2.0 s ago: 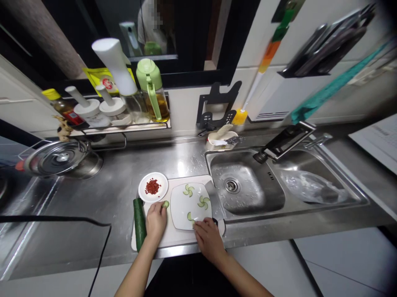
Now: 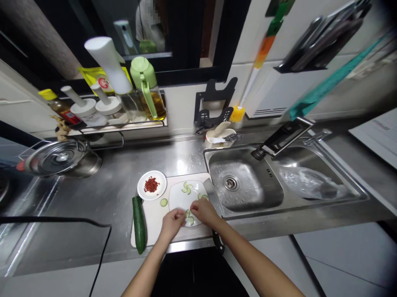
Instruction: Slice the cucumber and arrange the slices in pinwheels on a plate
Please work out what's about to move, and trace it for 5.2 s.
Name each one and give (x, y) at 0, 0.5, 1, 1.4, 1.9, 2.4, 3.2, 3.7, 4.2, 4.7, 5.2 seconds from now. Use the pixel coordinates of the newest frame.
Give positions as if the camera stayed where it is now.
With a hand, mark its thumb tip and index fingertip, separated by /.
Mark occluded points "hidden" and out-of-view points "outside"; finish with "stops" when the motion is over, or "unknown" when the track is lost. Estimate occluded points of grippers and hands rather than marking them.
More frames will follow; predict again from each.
thin cucumber slice: (164, 202) (164, 202) (164, 202) (164, 202) (164, 202) (164, 202) (164, 202) (164, 202) (164, 202) (176, 208) (177, 211)
left hand: (186, 215)/(185, 216) (185, 220)/(187, 220) (185, 220)/(187, 220) (185, 220)/(187, 221) (184, 221)/(188, 221) (186, 223)/(191, 221) (178, 217)/(181, 214) (161, 205)/(160, 200) (164, 206)/(162, 206) (175, 209)/(174, 208) (177, 210)/(177, 207)
right hand: (194, 210)/(191, 212) (193, 211)/(192, 215) (193, 210)/(192, 214) (191, 211)/(192, 214) (194, 214)/(194, 216) (196, 219)/(192, 217) (198, 218)/(194, 215) (200, 221)/(197, 220) (195, 217)/(191, 216) (180, 207)/(177, 209) (181, 208)/(178, 210)

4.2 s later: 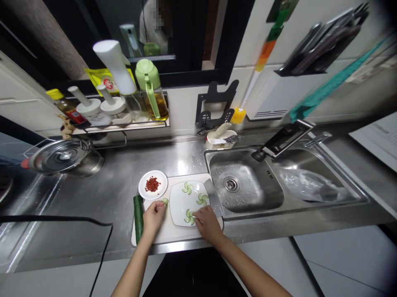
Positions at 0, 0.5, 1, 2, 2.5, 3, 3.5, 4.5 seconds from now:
thin cucumber slice: (165, 201) (177, 207) (178, 210) (176, 202) stops
thin cucumber slice: hidden (165, 201) (165, 201) (165, 201) (165, 201) (165, 201) (165, 201) (176, 212)
left hand: (164, 205)/(163, 206) (176, 209)/(175, 208) (178, 209)/(178, 206) (171, 203)/(171, 200) (176, 215)/(177, 205) (178, 214)/(177, 205) (163, 205)/(163, 199) (173, 212)/(174, 213)
right hand: (196, 217)/(192, 216) (180, 206)/(178, 208) (182, 207)/(179, 210) (179, 198)/(179, 200) (184, 208)/(180, 202) unknown

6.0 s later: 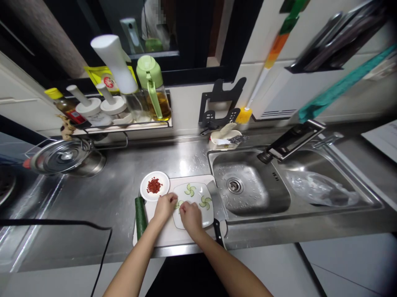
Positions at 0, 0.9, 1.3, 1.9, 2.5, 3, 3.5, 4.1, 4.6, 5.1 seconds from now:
small red chili piece: hidden hidden hidden hidden (151, 191) (157, 197) (179, 206) stops
left hand: (175, 200)/(177, 201) (175, 199)/(177, 201) (175, 199)/(177, 200) (161, 196)/(164, 196) (151, 192)/(152, 191) (153, 197)/(155, 198) (176, 208)/(178, 210) (176, 208)/(178, 208) (175, 209)/(177, 209) (162, 205)/(163, 205)
right hand: (183, 207)/(182, 209) (182, 207)/(181, 208) (182, 207)/(181, 208) (187, 212)/(185, 212) (195, 222)/(192, 222) (195, 221)/(193, 222) (190, 216)/(187, 214) (185, 212)/(179, 206) (185, 213)/(180, 205) (187, 214)/(183, 209)

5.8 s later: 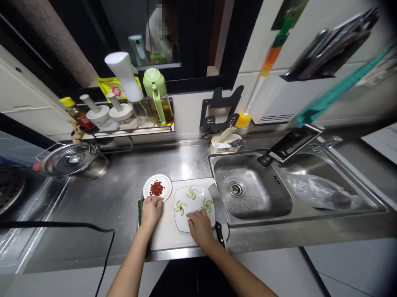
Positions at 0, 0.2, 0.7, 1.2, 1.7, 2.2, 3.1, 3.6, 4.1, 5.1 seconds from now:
small red chili piece: (159, 196) (159, 196) (190, 195) stops
small red chili piece: hidden hidden hidden hidden hidden hidden (159, 195) (160, 196) (195, 203) (208, 206)
left hand: (160, 200)/(163, 200) (161, 200)/(163, 201) (186, 195)/(188, 196) (190, 193)/(192, 194) (190, 192)/(192, 195) (188, 193)/(192, 193) (160, 195)/(160, 195) (160, 196)/(161, 197) (193, 204)/(195, 205) (207, 205)/(209, 210)
right hand: (191, 220)/(186, 217) (191, 220)/(186, 217) (197, 208)/(194, 205) (198, 201)/(195, 195) (197, 200)/(193, 194) (197, 201)/(195, 195) (194, 214)/(191, 212) (195, 217)/(192, 216) (212, 217)/(208, 215) (214, 213)/(209, 205)

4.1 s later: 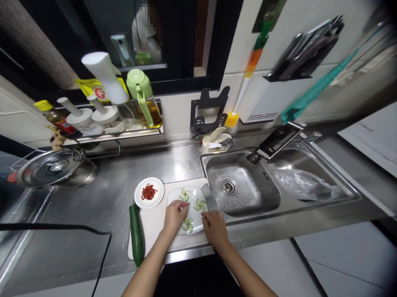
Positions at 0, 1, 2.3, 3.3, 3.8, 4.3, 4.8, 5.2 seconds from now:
small red chili piece: (188, 204) (201, 206) stops
left hand: (186, 205)/(187, 206) (200, 205)/(202, 210) (199, 207)/(200, 206) (198, 208)/(200, 209) (198, 209)/(199, 208) (189, 208)/(189, 206) (139, 202)/(139, 202) (141, 198)/(141, 198)
right hand: (205, 217)/(201, 215) (207, 212)/(202, 205) (205, 211)/(201, 204) (205, 211)/(201, 205) (206, 211)/(201, 205) (208, 211)/(203, 207) (199, 219)/(195, 220) (197, 222)/(194, 223)

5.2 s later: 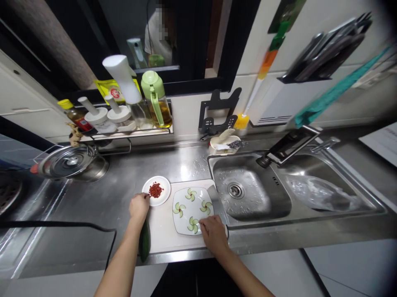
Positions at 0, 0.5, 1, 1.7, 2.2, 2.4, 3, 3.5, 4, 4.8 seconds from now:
small red chili piece: (150, 195) (149, 196) (184, 213) (190, 217) (196, 221) (196, 222) (195, 223) stops
left hand: (148, 196)/(148, 195) (148, 196)/(149, 197) (185, 214)/(184, 214) (178, 211)/(177, 210) (168, 206)/(168, 202) (192, 223)/(193, 220) (192, 225)/(194, 225) (192, 227)/(195, 227) (192, 226)/(195, 227) (182, 227)/(184, 224)
right hand: (203, 223)/(199, 224) (203, 224)/(200, 225) (205, 224)/(201, 225) (194, 217)/(190, 219) (199, 221)/(196, 223) (198, 222)/(196, 223) (199, 224)/(197, 224) (201, 229)/(196, 225) (199, 230)/(193, 226) (204, 230)/(199, 226)

